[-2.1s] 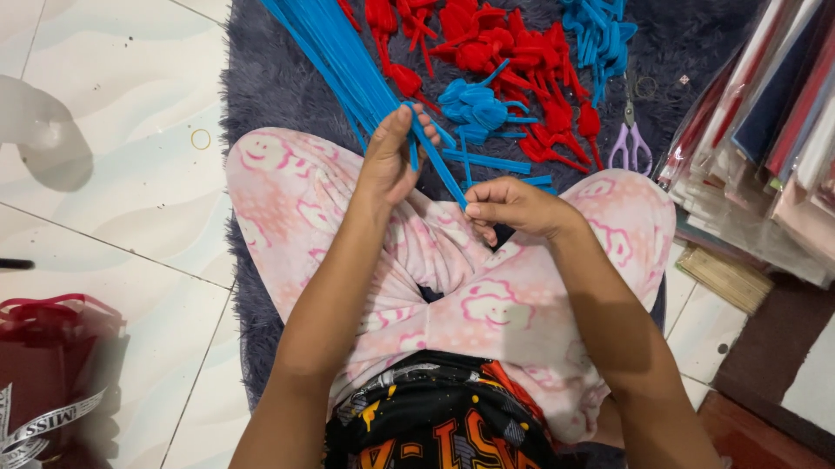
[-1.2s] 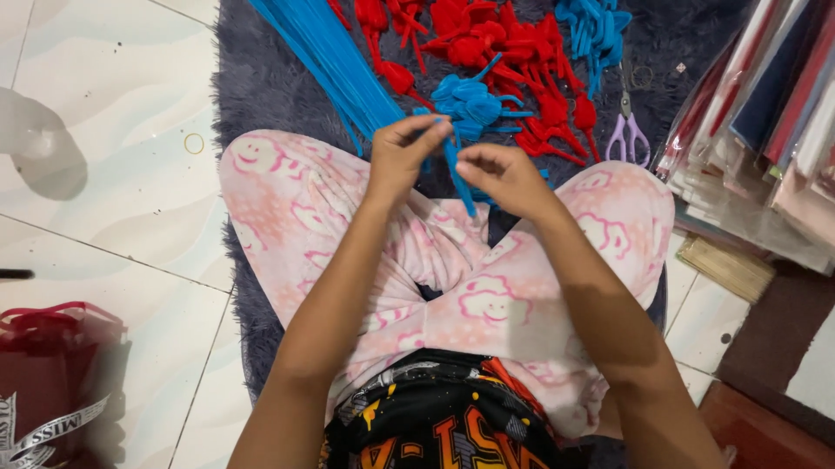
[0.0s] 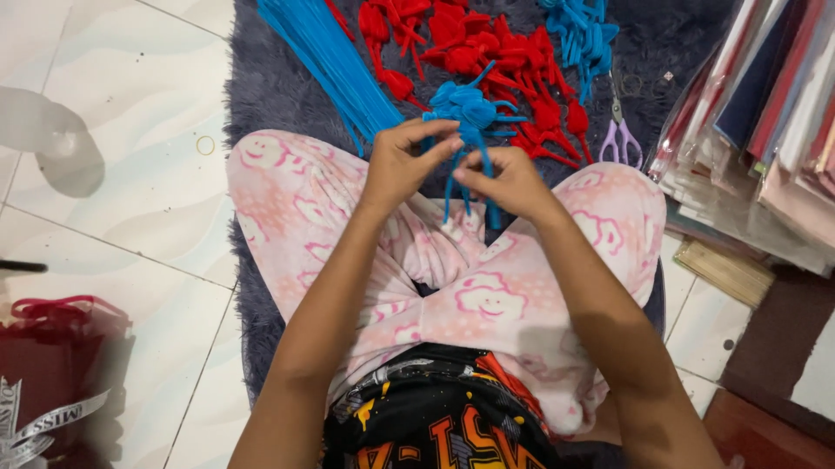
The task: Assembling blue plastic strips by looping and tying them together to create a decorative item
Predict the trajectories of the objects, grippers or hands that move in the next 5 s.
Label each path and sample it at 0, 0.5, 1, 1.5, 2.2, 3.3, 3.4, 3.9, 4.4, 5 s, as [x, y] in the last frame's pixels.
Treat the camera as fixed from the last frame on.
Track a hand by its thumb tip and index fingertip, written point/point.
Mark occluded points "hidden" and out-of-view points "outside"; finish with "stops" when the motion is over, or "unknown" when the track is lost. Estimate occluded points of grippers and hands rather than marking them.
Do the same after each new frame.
blue pipe cleaner bunch: [470, 149] [506, 150] [501, 160] [491, 169] [481, 168] [470, 186] [477, 189] [457, 187] [480, 234] [486, 264]
left hand: [459, 146]/[458, 125] [452, 192]/[469, 120] [462, 196]/[483, 123] [462, 200]/[481, 131] [432, 185]/[473, 123] [451, 201]/[465, 182] [444, 203]/[458, 185] [447, 198]/[462, 180] [465, 246]/[471, 254] [477, 274]/[486, 284]
right hand: [460, 177]/[462, 174] [513, 152]/[517, 147] [500, 166]/[500, 160] [491, 168]/[490, 166] [479, 172]/[483, 171] [518, 208]/[525, 211] [530, 208]/[535, 215] [464, 201]/[471, 213] [498, 234]/[512, 240] [512, 253]/[529, 266]

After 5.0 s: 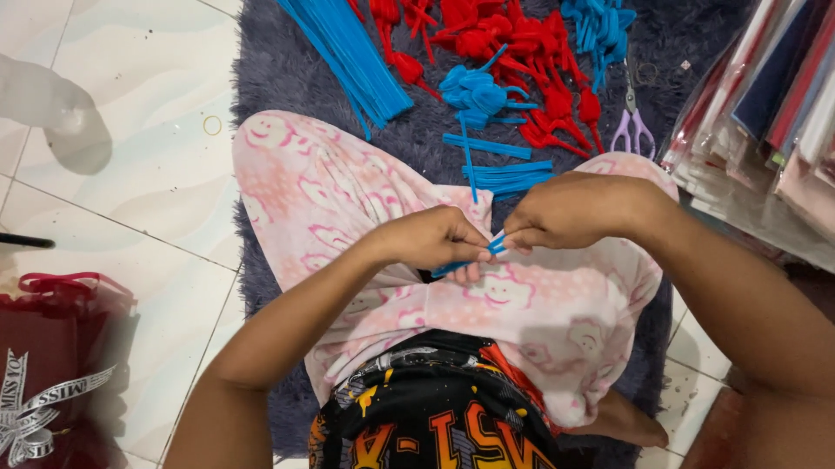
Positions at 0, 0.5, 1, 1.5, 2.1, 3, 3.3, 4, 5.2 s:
blue pipe cleaner bunch: [491, 248] [443, 118] [431, 115] [440, 123] [436, 127] [473, 149] [477, 146] [463, 203] [470, 227]
left hand: [481, 257]/[490, 268] [446, 116]/[460, 117] [434, 116]/[446, 113] [444, 127]/[449, 126] [436, 118]/[445, 117] [472, 165]/[473, 173] [474, 157]/[477, 161] [460, 202]/[464, 207] [461, 231]/[461, 234]
right hand: [517, 236]/[534, 251] [558, 70]/[553, 54] [450, 155]/[449, 146] [462, 152]/[469, 177] [454, 154]/[459, 187] [455, 144]/[468, 166] [476, 130]/[475, 146] [474, 197]/[461, 194] [484, 220]/[473, 216]

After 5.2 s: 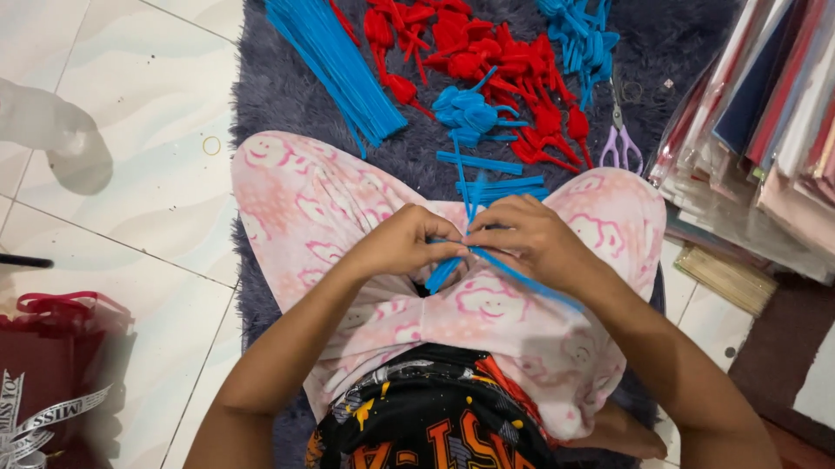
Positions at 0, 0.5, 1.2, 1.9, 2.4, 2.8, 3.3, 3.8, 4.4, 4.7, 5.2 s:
blue pipe cleaner bunch: [467, 251] [458, 262] [448, 205] [460, 193] [443, 191] [446, 176] [448, 166] [453, 168] [468, 250] [468, 263] [455, 255]
left hand: [458, 255]/[458, 258] [456, 270]/[457, 272] [455, 218]/[451, 212] [452, 200]/[451, 192] [440, 178]/[439, 179] [438, 157]/[451, 158] [449, 163]/[461, 182] [463, 151]/[479, 166] [483, 239]/[485, 266] [488, 256]/[485, 282] [478, 248]/[469, 274]
right hand: [480, 244]/[470, 241] [472, 255]/[475, 251] [467, 215]/[458, 204] [472, 190]/[468, 184] [462, 202]/[460, 202] [458, 196]/[458, 215] [464, 190]/[456, 187] [460, 193]/[455, 206] [497, 244]/[479, 219] [493, 257]/[484, 243] [479, 236]/[490, 248]

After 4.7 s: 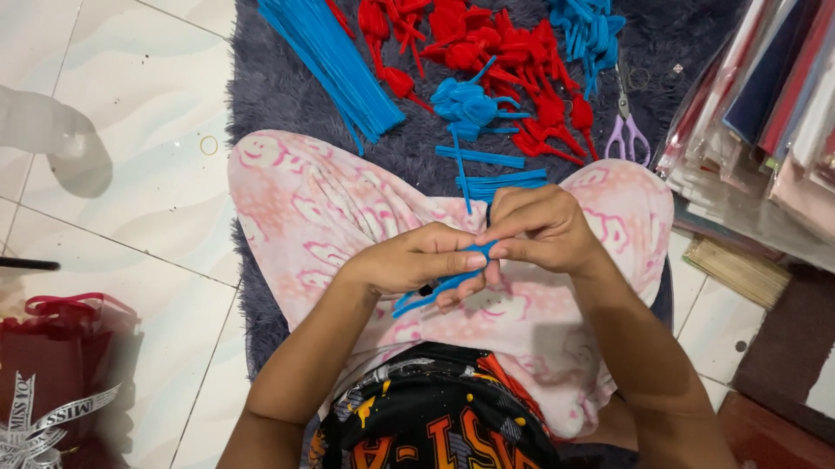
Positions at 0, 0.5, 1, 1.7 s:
blue pipe cleaner bunch: [465, 264] [453, 256] [464, 270] [462, 286]
left hand: [484, 257]/[481, 284] [476, 248]/[466, 275] [480, 266]/[477, 283] [472, 291]/[477, 308]
right hand: [490, 258]/[481, 244] [476, 237]/[487, 248] [485, 244]/[507, 256] [484, 271]/[511, 273]

